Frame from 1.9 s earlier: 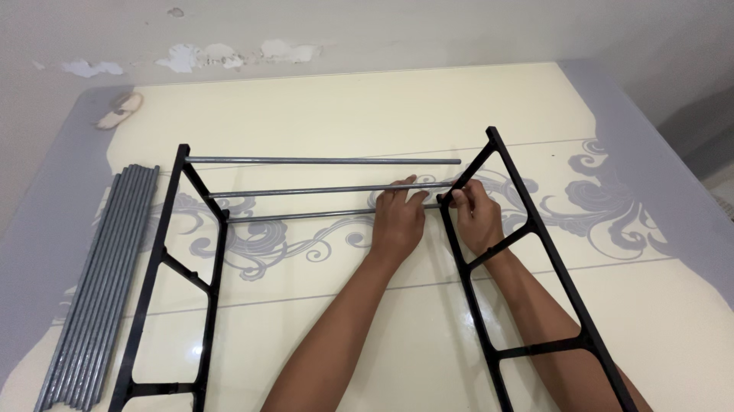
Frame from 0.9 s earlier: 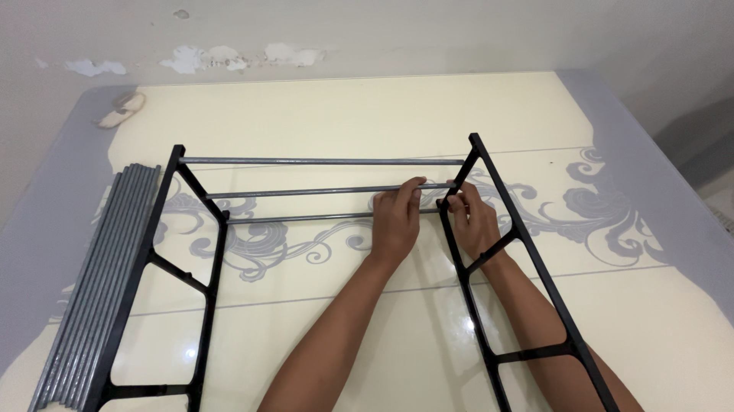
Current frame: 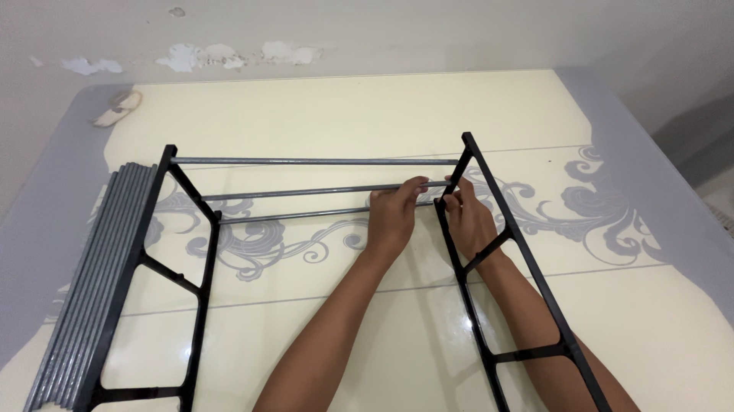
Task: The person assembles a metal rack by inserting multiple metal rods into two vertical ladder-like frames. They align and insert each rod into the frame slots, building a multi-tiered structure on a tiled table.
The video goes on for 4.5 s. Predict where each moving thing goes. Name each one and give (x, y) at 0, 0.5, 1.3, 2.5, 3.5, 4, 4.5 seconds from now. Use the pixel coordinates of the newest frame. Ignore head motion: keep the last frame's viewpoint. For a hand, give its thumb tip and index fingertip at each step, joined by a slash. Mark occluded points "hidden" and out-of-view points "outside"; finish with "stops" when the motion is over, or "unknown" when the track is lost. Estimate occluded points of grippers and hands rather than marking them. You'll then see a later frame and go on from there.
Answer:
left hand: (415, 192)/(426, 179) (416, 202)/(423, 197) (234, 203)/(211, 205) (199, 204)/(188, 180) stops

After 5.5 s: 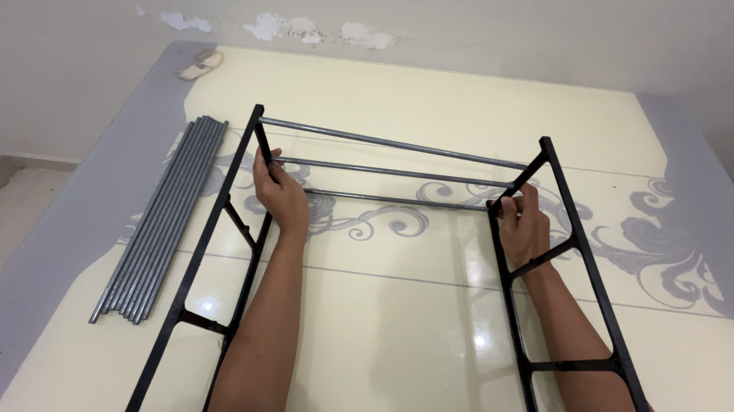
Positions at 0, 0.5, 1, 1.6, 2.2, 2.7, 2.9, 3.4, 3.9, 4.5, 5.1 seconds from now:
left hand: (271, 163)/(264, 144) (270, 165)/(266, 144) (270, 165)/(267, 144) (271, 163)/(265, 145) (271, 163)/(269, 146) (275, 154)/(275, 147) (274, 155)/(275, 148) (275, 157)/(274, 146) (288, 166)/(275, 143) (283, 164)/(276, 144) (281, 165)/(278, 146)
right hand: (507, 198)/(514, 184) (506, 198)/(513, 186) (505, 199)/(513, 186) (505, 198)/(512, 186) (504, 198)/(511, 187) (510, 190)/(508, 180) (512, 191)/(518, 178) (523, 180)/(512, 187) (527, 174)/(514, 190) (526, 175)/(514, 183) (521, 178)/(516, 183)

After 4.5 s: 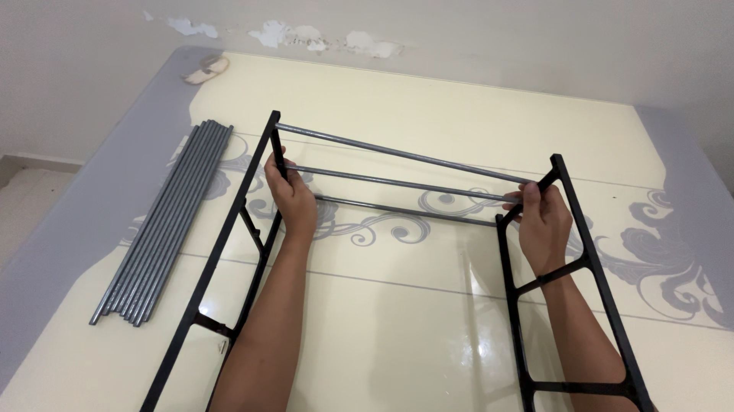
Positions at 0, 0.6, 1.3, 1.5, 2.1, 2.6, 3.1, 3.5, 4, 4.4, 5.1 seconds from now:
left hand: (291, 169)/(284, 149) (289, 170)/(285, 151) (289, 169)/(290, 152) (288, 170)/(289, 152) (288, 167)/(285, 155) (285, 170)/(286, 157) (278, 167)/(289, 160) (280, 166)/(293, 161) (287, 165)/(295, 154) (295, 166)/(283, 162) (480, 229)/(479, 219)
right hand: (532, 184)/(520, 191) (527, 186)/(522, 192) (507, 199)/(503, 201) (508, 200)/(504, 200) (508, 201)/(505, 200) (507, 201)/(505, 200) (506, 201)/(502, 199) (503, 202)/(500, 200) (511, 197)/(501, 193) (530, 216)/(516, 203) (510, 227)/(512, 219)

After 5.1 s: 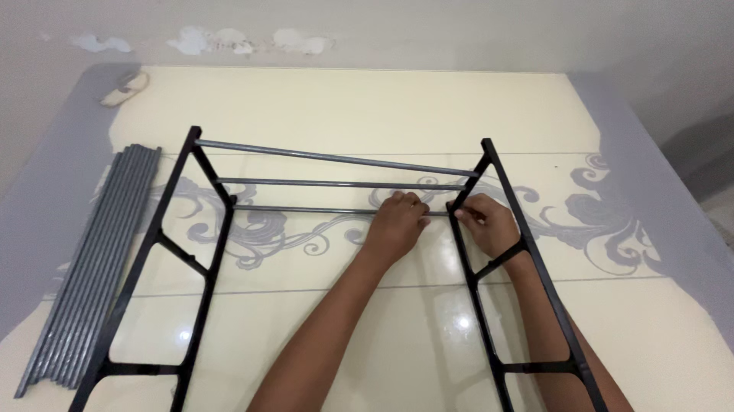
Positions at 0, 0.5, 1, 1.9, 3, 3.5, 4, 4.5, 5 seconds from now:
gray metal rod: (336, 158) (336, 158) (336, 158) (336, 158) (339, 155) (336, 154) (334, 152) (337, 150) (344, 144)
left hand: (427, 219)/(426, 210) (430, 213)/(428, 211) (431, 213)/(430, 212) (459, 176)/(463, 178) (436, 155)/(449, 161) (433, 153)/(448, 156) (434, 152)/(448, 154) (427, 155)/(450, 181) (197, 58)/(174, 25)
right hand: (457, 213)/(458, 205) (456, 212)/(454, 204) (452, 213)/(450, 204) (456, 205)/(457, 197) (500, 167)/(499, 162) (496, 168)/(494, 165) (494, 167)/(489, 171) (497, 165)/(491, 162) (499, 172)/(487, 153)

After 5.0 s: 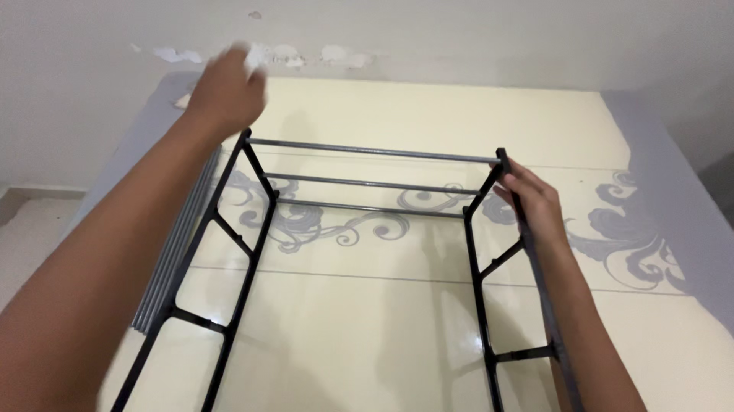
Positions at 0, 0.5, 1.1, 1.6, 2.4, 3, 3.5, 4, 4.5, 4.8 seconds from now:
black ladder-like frame: (234, 236) (242, 248) (238, 243) (250, 246) (252, 242) (274, 212) (284, 200) (274, 186) (254, 231) (254, 231)
black ladder-like frame: (501, 259) (502, 259) (501, 258) (501, 256) (508, 254) (512, 221) (511, 202) (503, 200) (493, 236) (493, 236)
gray metal rod: (373, 150) (378, 162) (381, 159) (383, 161) (388, 157) (399, 133) (400, 120) (396, 116) (385, 99) (385, 99)
gray metal rod: (370, 184) (373, 189) (371, 187) (378, 189) (379, 186) (391, 162) (392, 150) (388, 146) (379, 133) (379, 133)
gray metal rod: (370, 208) (370, 213) (366, 210) (370, 211) (373, 207) (385, 185) (388, 172) (382, 169) (378, 161) (378, 161)
left hand: (260, 77)/(245, 51) (250, 155)/(264, 155) (253, 149)/(264, 144) (265, 176)/(283, 195) (272, 186)/(290, 209) (292, 163)/(302, 175) (279, 134)/(301, 143) (284, 116)/(286, 107) (240, 167)/(246, 158) (218, 237)/(202, 225)
right hand: (511, 178)/(502, 162) (511, 181)/(502, 166) (513, 178)/(503, 163) (513, 188)/(495, 179) (492, 205)/(482, 201) (496, 178)/(486, 177) (536, 135)/(509, 134) (512, 127)/(510, 121) (467, 102)/(468, 72) (319, 218)/(305, 197)

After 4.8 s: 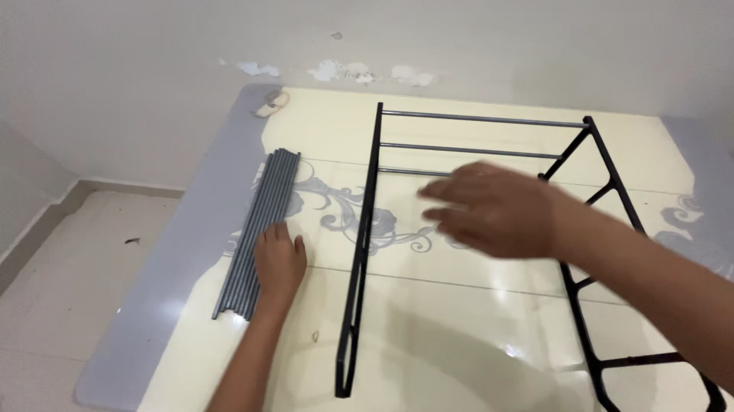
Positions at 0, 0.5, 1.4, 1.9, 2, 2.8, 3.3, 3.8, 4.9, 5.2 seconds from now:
gray metal rod: (279, 229) (277, 238) (288, 242) (283, 236) (277, 236) (377, 195) (439, 200) (471, 213) (460, 220) (460, 221)
gray metal rod: hidden (266, 235) (276, 236) (287, 223) stops
left hand: (299, 239)/(284, 227) (291, 256)/(279, 241) (287, 253)/(283, 246) (271, 248)/(271, 237) (261, 247)/(266, 234) (349, 192)/(350, 188) (352, 194)/(360, 187) (355, 220)/(354, 208) (364, 221)/(361, 221) (365, 219)/(360, 223)
right hand: (440, 232)/(425, 212) (359, 230)/(348, 222) (437, 211)/(429, 204) (463, 197)/(453, 191) (464, 193)/(455, 188) (448, 203)/(442, 197) (435, 206)/(433, 197) (457, 215)/(459, 212) (450, 223)/(451, 217) (452, 222)/(450, 218)

